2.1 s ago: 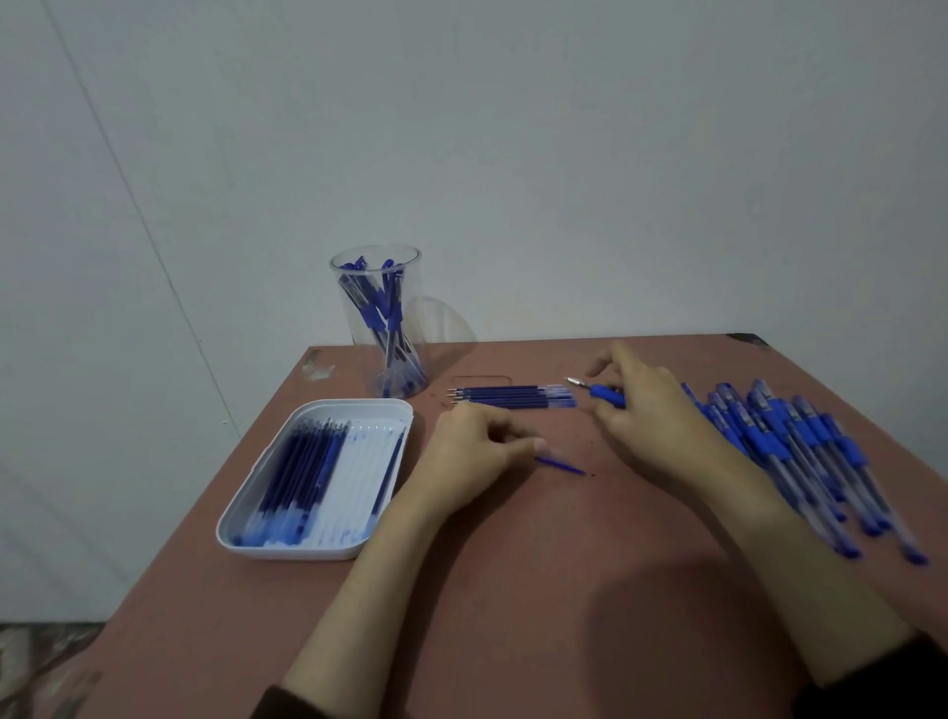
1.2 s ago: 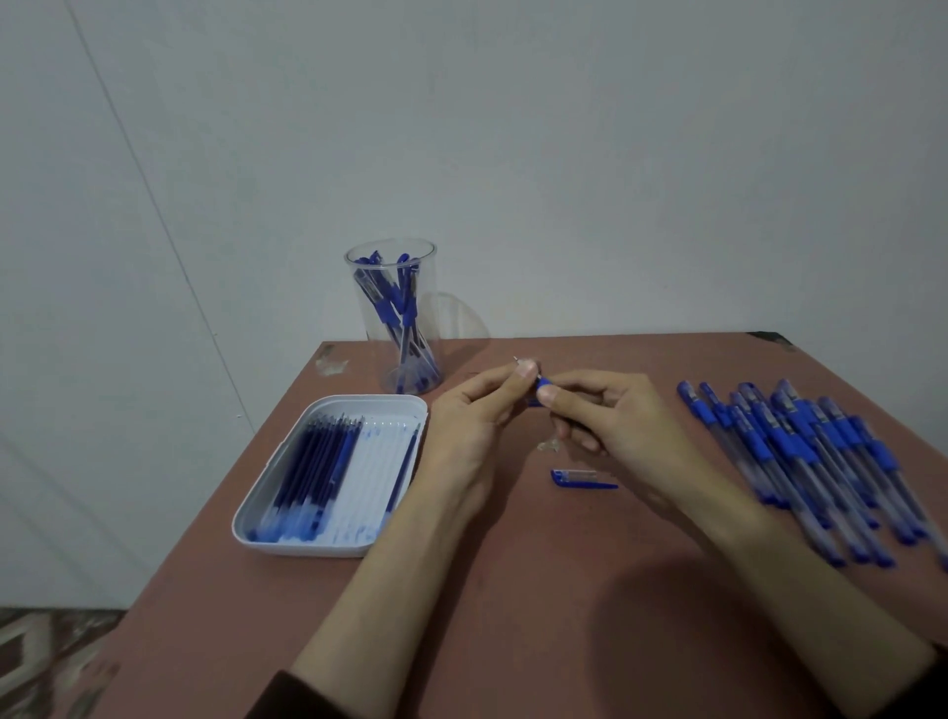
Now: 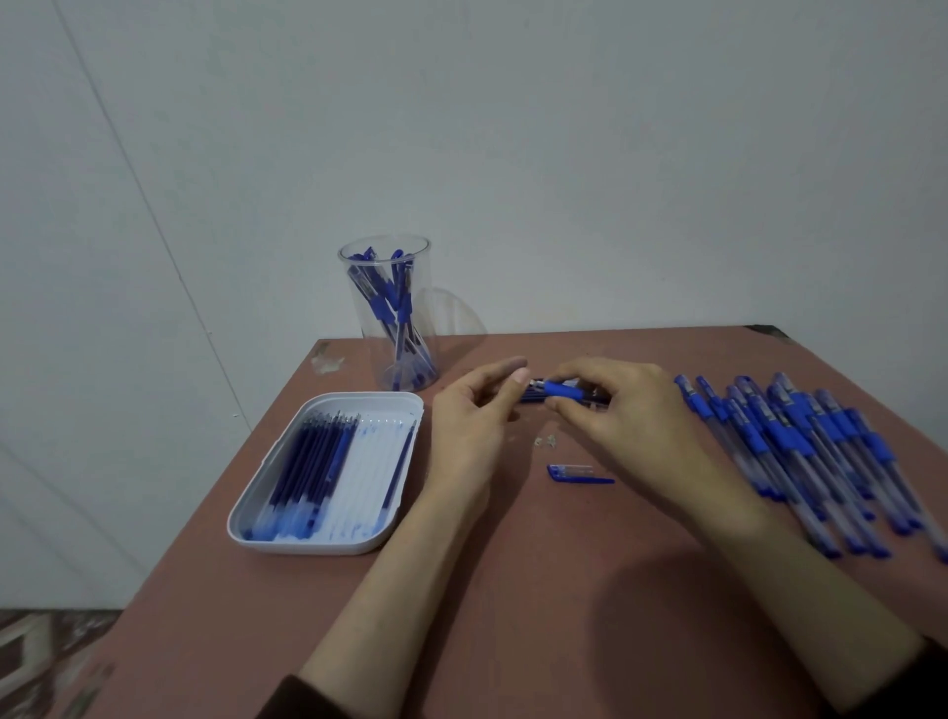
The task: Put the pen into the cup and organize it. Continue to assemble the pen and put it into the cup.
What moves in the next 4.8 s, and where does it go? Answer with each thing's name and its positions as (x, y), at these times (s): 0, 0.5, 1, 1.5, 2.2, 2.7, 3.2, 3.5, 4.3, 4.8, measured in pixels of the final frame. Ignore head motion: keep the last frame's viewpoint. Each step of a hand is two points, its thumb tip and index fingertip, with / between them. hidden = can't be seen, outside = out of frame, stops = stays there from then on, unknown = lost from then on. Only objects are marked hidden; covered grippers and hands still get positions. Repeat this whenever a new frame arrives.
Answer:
blue-grip pen: (587, 397) (608, 395) (626, 383) (599, 403) (647, 380) (647, 377) (620, 388) (589, 409) (581, 416) (577, 409)
silver pen tip cone: (532, 384) (502, 384) (519, 419) (535, 455) stops
blue ink refill: hidden (561, 389) (584, 365) (558, 407) (533, 396) (549, 400) (520, 405) stops
blue ink refill: hidden hidden hidden hidden hidden hidden hidden hidden (355, 456) (427, 366)
left hand: (524, 372)/(525, 354) (501, 368)/(511, 373) (538, 459)/(555, 428) (548, 403)/(555, 387) (488, 400)/(489, 390) (506, 401)/(504, 396) (448, 394)/(441, 378) (420, 411)/(443, 391) (352, 448)/(333, 446) (422, 360)/(427, 353)
right hand: (547, 400)/(542, 386) (588, 388)/(578, 389) (599, 382)/(598, 372) (567, 408)/(558, 405) (640, 383)/(621, 384) (631, 380)/(614, 378) (607, 392)/(589, 390) (577, 418)/(557, 413) (564, 430)/(550, 423) (557, 418)/(547, 411)

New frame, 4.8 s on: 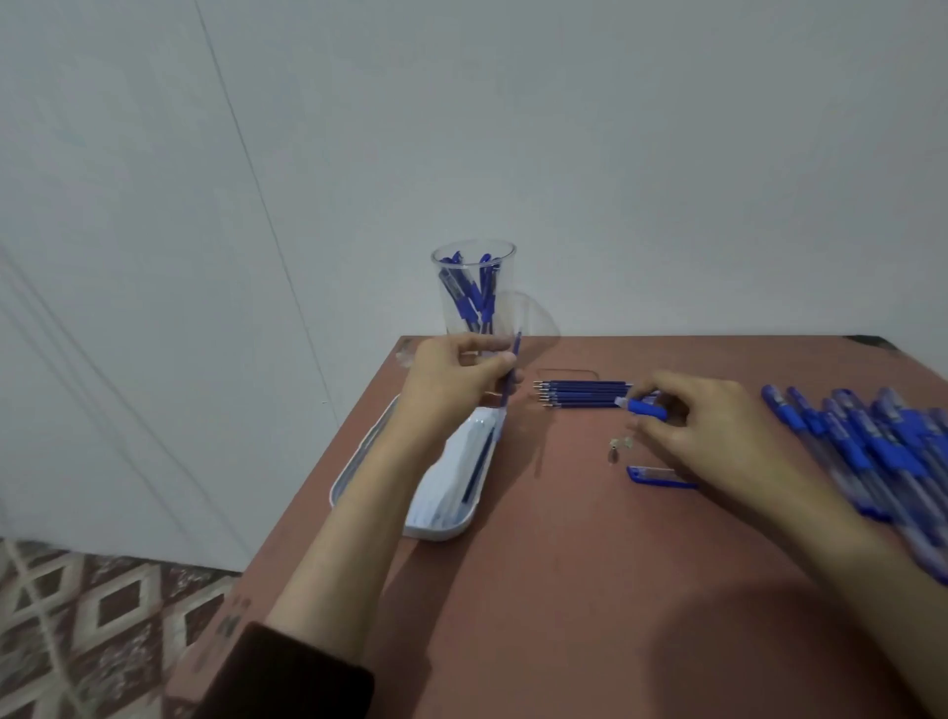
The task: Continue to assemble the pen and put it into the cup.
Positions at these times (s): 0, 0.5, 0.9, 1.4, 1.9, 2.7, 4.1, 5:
blue-grip pen: (658, 412) (668, 407) (668, 409) (668, 407) (695, 402) (689, 405) (641, 389) (634, 389)
silver pen tip cone: (612, 454) (612, 454) (612, 454) (612, 454) (612, 454) (610, 449) (605, 367) (573, 343)
blue ink refill: (512, 363) (550, 362) (562, 368) (562, 366) (655, 320) (683, 390) hidden hidden
left hand: (508, 358)/(512, 351) (549, 359)/(544, 342) (558, 361)/(556, 347) (564, 363)/(560, 351) (618, 405)/(628, 378) (613, 419)/(616, 440) (622, 369)/(597, 340) (585, 347)/(601, 343)
right hand: (637, 420)/(627, 412) (644, 407)/(631, 394) (639, 407)/(628, 392) (634, 409)/(627, 396) (658, 355)/(644, 355) (659, 357)/(641, 355) (620, 384)/(627, 386) (616, 395)/(618, 379)

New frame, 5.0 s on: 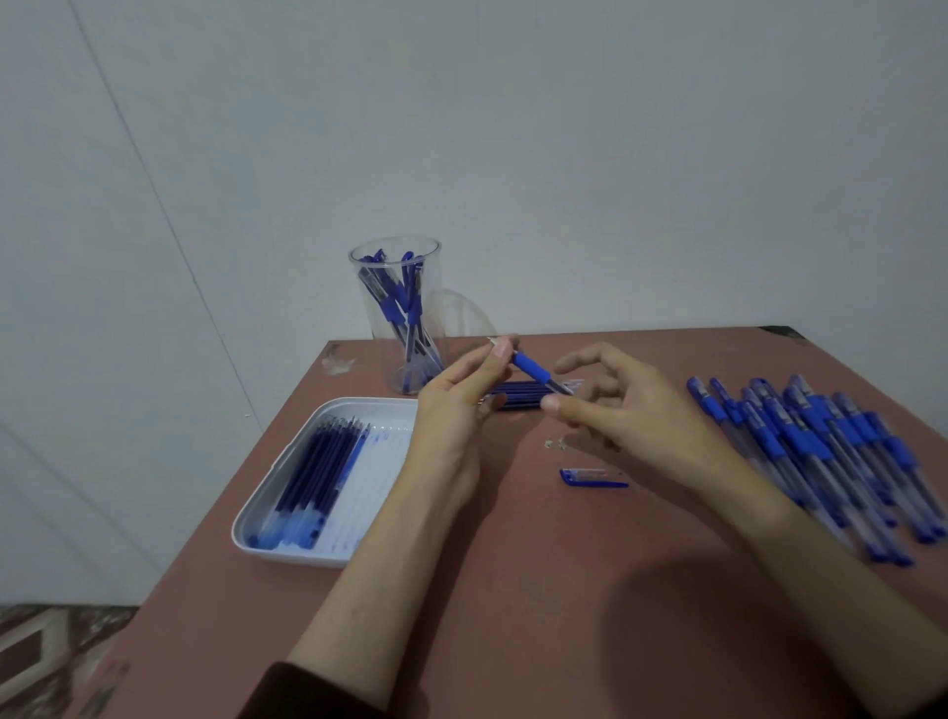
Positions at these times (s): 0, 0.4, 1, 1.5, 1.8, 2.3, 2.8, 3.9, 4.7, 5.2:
blue-grip pen: (563, 390) (570, 379) (576, 356) (614, 366) (614, 381) (594, 395) (588, 402) (394, 285) hidden hidden
clear pen cap with blue clip: (591, 479) (591, 479) (591, 479) (518, 405) (500, 390) (517, 397) (512, 405) (376, 236) hidden hidden
silver pen tip cone: (499, 344) (490, 344) (518, 317) (538, 352) (534, 378) hidden hidden hidden hidden hidden
blue-grip pen: hidden hidden hidden hidden hidden hidden hidden (741, 434) (716, 407) (702, 391)
left hand: (513, 348)/(528, 343) (498, 343)/(517, 335) (516, 348)/(527, 335) (524, 413)/(526, 398) (509, 397)/(509, 383) (524, 407)/(524, 386) (521, 415)/(522, 395) (384, 231)/(385, 227) (580, 373)/(589, 363) (559, 385)/(567, 363)
right hand: (545, 397)/(547, 380) (551, 380)/(553, 383) (576, 352)/(557, 372) (600, 372)/(600, 369) (601, 388)/(596, 383) (581, 403)/(581, 397) (572, 411)/(571, 404) (536, 410)/(546, 342) (651, 371)/(640, 358) (693, 399)/(698, 385)

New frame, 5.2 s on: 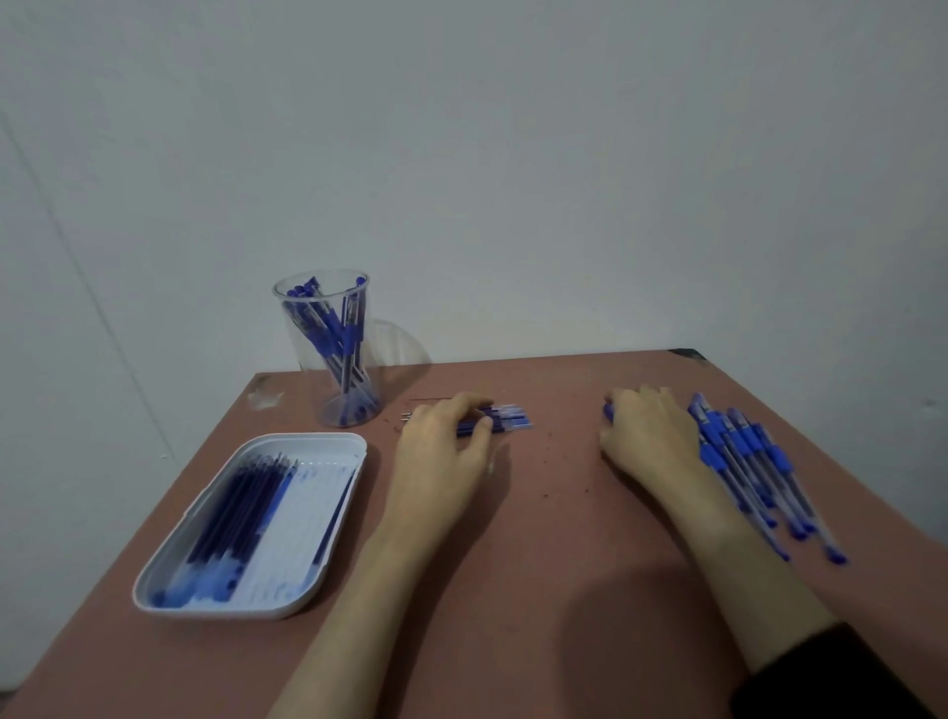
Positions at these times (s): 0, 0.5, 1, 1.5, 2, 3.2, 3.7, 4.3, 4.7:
blue-grip pen: (612, 414) (589, 426) (537, 429) (535, 430) (555, 406) (485, 417) (491, 417) (525, 423) (536, 428)
clear pen cap with blue clip: (609, 409) (584, 421) (493, 420) (484, 417) (519, 502) (520, 512) stops
silver pen tip cone: hidden hidden hidden hidden (514, 386) (466, 388) (461, 397) (435, 398) (440, 401)
left hand: (485, 413)/(494, 391) (481, 412)/(489, 392) (472, 409)/(482, 391) (484, 409)/(491, 405) (524, 492)/(501, 492) (461, 380)/(460, 364) (466, 397)/(460, 369) (440, 388)/(444, 396) (447, 393)/(448, 397)
right hand: (611, 420)/(615, 407) (596, 414)/(605, 428) (496, 419)/(489, 413) (484, 418)/(474, 403) (530, 403)/(514, 384) (478, 408)/(468, 421) (476, 418)/(471, 417) (502, 423)/(510, 420) (497, 415)/(483, 414)

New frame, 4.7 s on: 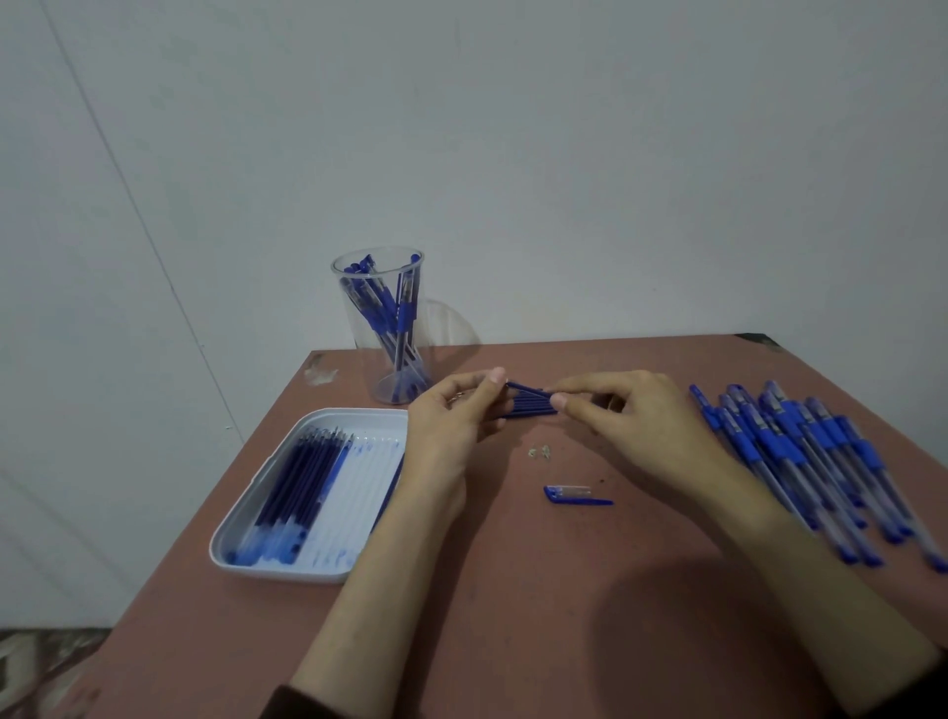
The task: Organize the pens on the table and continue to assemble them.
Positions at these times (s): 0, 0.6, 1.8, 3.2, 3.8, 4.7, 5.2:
blue-grip pen: (607, 408) (626, 397) (638, 394) (632, 390) (602, 413) (590, 422) (584, 406)
silver pen tip cone: (498, 379) hidden (543, 483) stops
blue ink refill: (530, 390) (569, 376) (509, 387) (534, 429) (524, 422) stops
blue ink refill: (390, 494) (390, 494) (390, 494) (390, 494) (390, 494) (359, 485) (476, 349)
left hand: (502, 372)/(503, 376) (536, 429)/(531, 432) (494, 384)/(484, 378) (491, 426)/(502, 422) (464, 389)/(461, 382) (364, 472)/(342, 478) (471, 338)/(475, 322)
right hand: (555, 396)/(541, 394) (589, 384)/(583, 391) (607, 384)/(601, 389) (603, 377)/(597, 383) (566, 401)/(561, 408) (555, 416)/(551, 422) (557, 400)/(538, 385)

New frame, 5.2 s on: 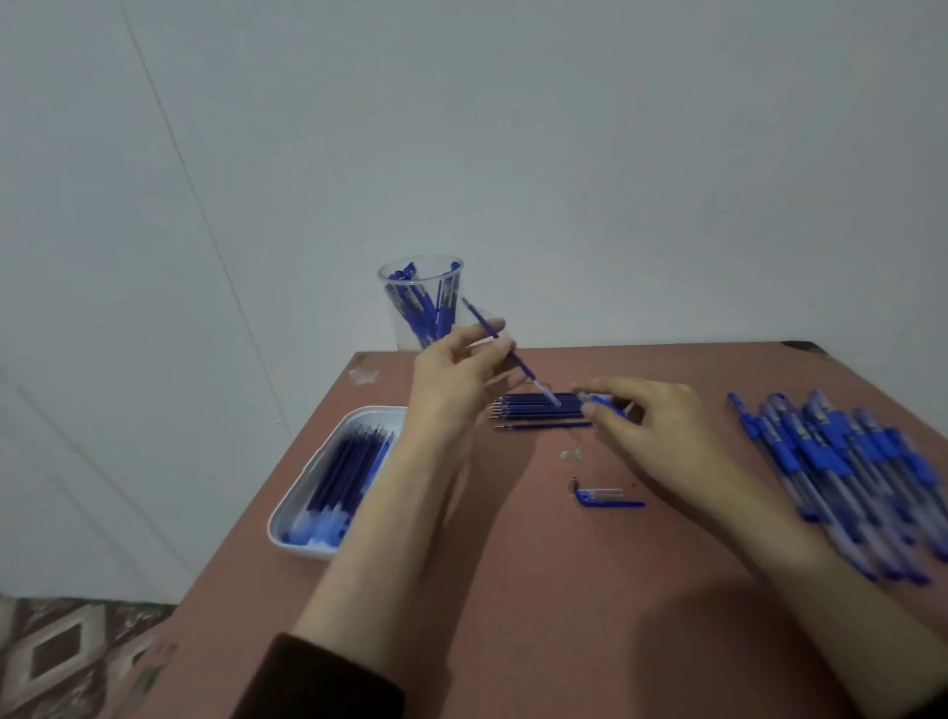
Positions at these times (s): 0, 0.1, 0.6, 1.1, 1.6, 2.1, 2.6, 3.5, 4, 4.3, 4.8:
blue-grip pen: (616, 411) (623, 405) (620, 407) (621, 405) (628, 396) (645, 401) (609, 398) (608, 418) (620, 421) stops
silver pen tip cone: (575, 485) (575, 485) (575, 485) (575, 485) (575, 485) (575, 484) (569, 446) (559, 377) (571, 367) stops
blue ink refill: (511, 353) (508, 354) (511, 370) (512, 370) (589, 347) (638, 386) hidden hidden hidden hidden hidden
left hand: (506, 343)/(510, 327) (510, 346)/(507, 337) (509, 363)/(506, 354) (509, 363)/(507, 355) (575, 394)/(577, 367) (559, 498)/(602, 476) (548, 385)/(540, 358) (566, 387)/(533, 334) (577, 356)/(588, 380) (576, 364)/(576, 366) (573, 359)/(583, 361)
right hand: (589, 404)/(570, 389) (591, 399)/(568, 378) (598, 401)/(577, 390) (597, 401)/(577, 385) (608, 374)/(600, 366) (623, 362)/(613, 354) (593, 391)/(585, 378) (581, 396)/(567, 397) (586, 383)/(573, 390) (590, 380)/(573, 390) (586, 383)/(574, 400)

